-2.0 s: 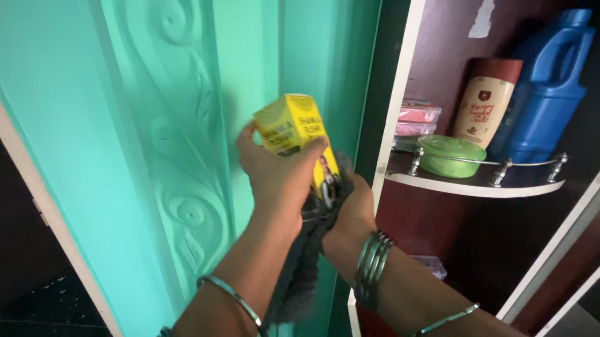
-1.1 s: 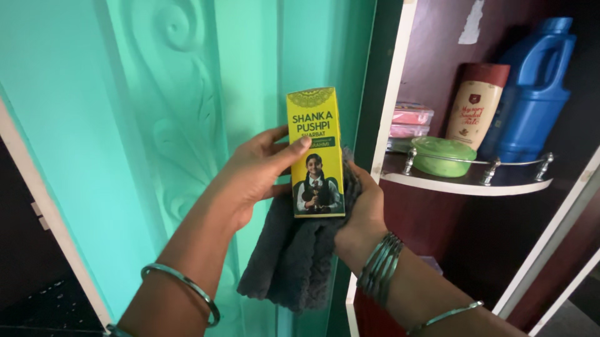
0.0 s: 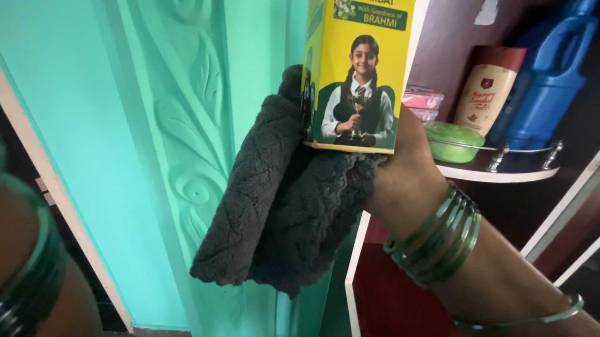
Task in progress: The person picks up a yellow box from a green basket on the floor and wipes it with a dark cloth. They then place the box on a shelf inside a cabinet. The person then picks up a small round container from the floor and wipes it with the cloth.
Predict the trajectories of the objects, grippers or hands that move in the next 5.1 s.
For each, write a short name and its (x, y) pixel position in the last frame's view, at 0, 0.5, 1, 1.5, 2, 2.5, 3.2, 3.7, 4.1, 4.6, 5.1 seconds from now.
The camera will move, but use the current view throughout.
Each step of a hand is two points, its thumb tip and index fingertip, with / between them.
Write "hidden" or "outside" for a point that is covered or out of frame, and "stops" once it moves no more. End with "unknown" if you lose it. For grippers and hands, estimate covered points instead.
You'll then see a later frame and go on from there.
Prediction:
yellow Shanka Pushpi box: (361, 51) (355, 55) (356, 61) (331, 94) (323, 98) (320, 60) (315, 77) (284, 112) (280, 129) (310, 141) (301, 134)
dark grey cloth: (286, 192) (285, 196) (291, 201) (313, 231) (299, 239) (305, 230) (311, 237) (333, 225) (290, 79) (345, 133) (335, 114)
left hand: (255, 7)/(272, 15) (284, 5)/(297, 24) (311, 16)/(322, 41) (333, 28)/(342, 59) (286, 43)/(323, 44) outside (276, 1)/outside (258, 68)/(256, 57) (292, 110)/(300, 114) (320, 105)/(304, 94) (304, 84)/(299, 78)
right hand: (375, 104)/(345, 97) (374, 102)/(344, 96) (370, 93)/(333, 92) (361, 125)/(343, 127) (349, 146)/(334, 152) (339, 111)/(322, 114) (331, 121)/(315, 127) (340, 136)/(318, 146) (285, 119)/(302, 91) (296, 71)/(301, 69) (315, 36)/(289, 65)

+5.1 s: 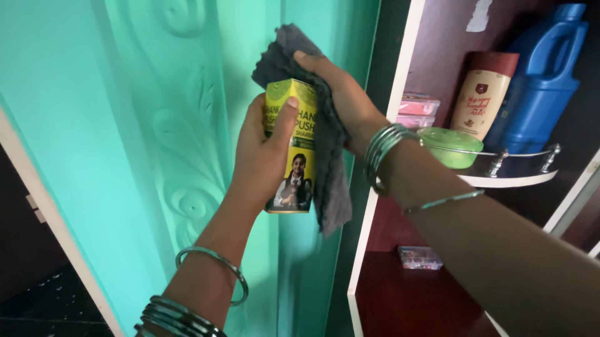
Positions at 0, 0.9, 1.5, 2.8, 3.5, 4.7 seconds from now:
yellow Shanka Pushpi box: (292, 147) (245, 108) (300, 130) (412, 189) (434, 187) (424, 198)
dark grey cloth: (323, 126) (319, 202) (405, 260) (444, 310) (420, 291) (451, 317)
left hand: (292, 99)/(288, 93) (191, 68)/(231, 64) (266, 83)/(291, 92) (395, 138)/(410, 127) (435, 226)/(413, 155) (417, 229)/(414, 160)
right hand: (302, 54)/(278, 81) (298, 196)/(299, 179) (405, 259)/(416, 270) (418, 209)/(399, 205) (438, 202)/(415, 201) (438, 245)/(430, 253)

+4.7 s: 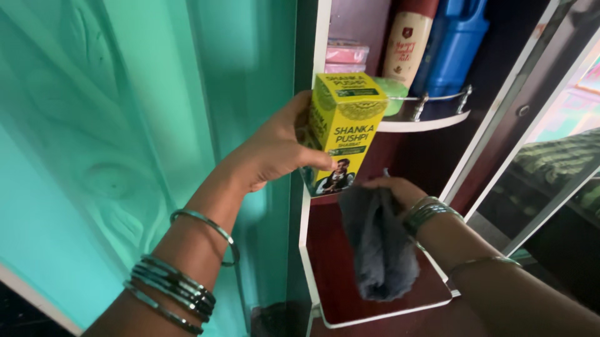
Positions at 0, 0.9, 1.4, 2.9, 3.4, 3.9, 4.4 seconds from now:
yellow Shanka Pushpi box: (341, 136) (352, 157) (393, 168) outside hidden hidden hidden
dark grey cloth: (377, 243) (365, 284) (365, 284) (365, 284) hidden hidden hidden
left hand: (334, 168)/(331, 98) (350, 186)/(338, 119) (394, 198)/(381, 128) outside outside outside outside
right hand: (368, 182)/(362, 191) (370, 143)/(346, 155) (392, 172)/(375, 152) (416, 27)/(460, 15) unknown

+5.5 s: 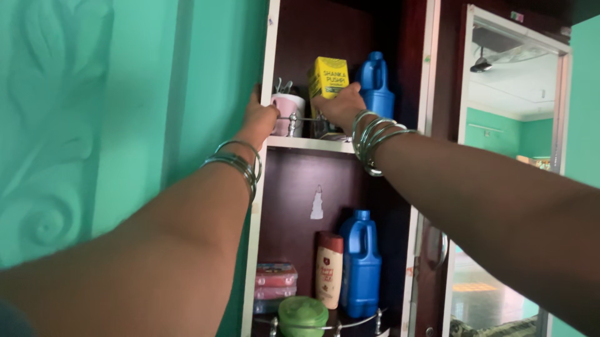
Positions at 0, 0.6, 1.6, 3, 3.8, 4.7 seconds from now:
yellow Shanka Pushpi box: (329, 94) (331, 101) (332, 108) (332, 95) stops
left hand: (276, 111)/(261, 82) (272, 114)/(263, 89) (283, 110)/(265, 78) (283, 105)/(267, 79) (280, 101)/(266, 69) (280, 98)/(264, 65)
right hand: (314, 101)/(351, 91) (313, 108)/(351, 95) (312, 107)/(332, 112) (314, 103)/(352, 100) (313, 110)/(353, 105) (313, 108)/(350, 107)

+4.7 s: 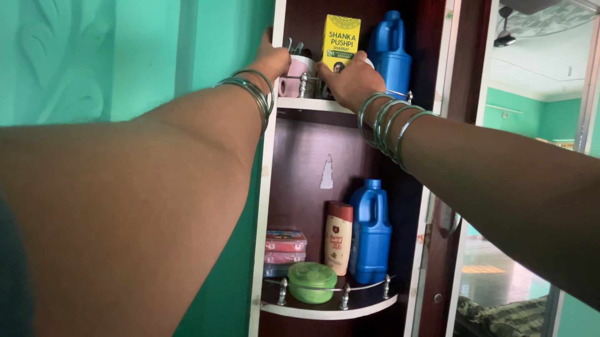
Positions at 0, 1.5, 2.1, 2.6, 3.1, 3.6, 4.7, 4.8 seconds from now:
yellow Shanka Pushpi box: (340, 56) (345, 57) (340, 55) (325, 47) (324, 42) (320, 44) (328, 76) (328, 76)
left hand: (287, 60)/(271, 24) (293, 60)/(279, 23) (287, 64)/(270, 26) (283, 58)/(271, 23) (282, 57)/(266, 22) (275, 55)/(262, 24) (293, 56)/(278, 50) (287, 65)/(275, 59)
right hand: (320, 67)/(358, 68) (325, 70)/(364, 58) (319, 67)/(368, 38) (303, 53)/outside (311, 62)/(331, 2) (306, 64)/(329, 3) (313, 90)/(344, 62) (311, 97)/(343, 67)

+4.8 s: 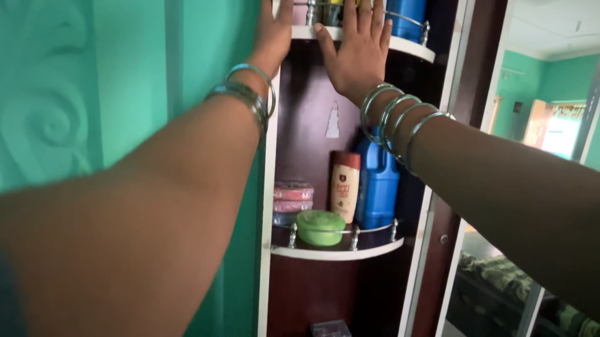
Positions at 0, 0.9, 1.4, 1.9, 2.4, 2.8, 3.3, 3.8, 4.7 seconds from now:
left hand: outside (319, 199)/(312, 171) (320, 247)/(321, 220) (318, 248)/(315, 221) (321, 253)/(317, 227) (320, 251)/(317, 226) (322, 252)/(320, 227) (327, 257)/(326, 230) (360, 335)/(361, 299)
right hand: (317, 29)/outside (328, 191)/(353, 164) (325, 246)/(337, 219) (322, 250)/(335, 224) (323, 253)/(335, 228) (323, 251)/(333, 226) (325, 254)/(337, 228) (331, 259)/(342, 227) (370, 329)/(381, 288)

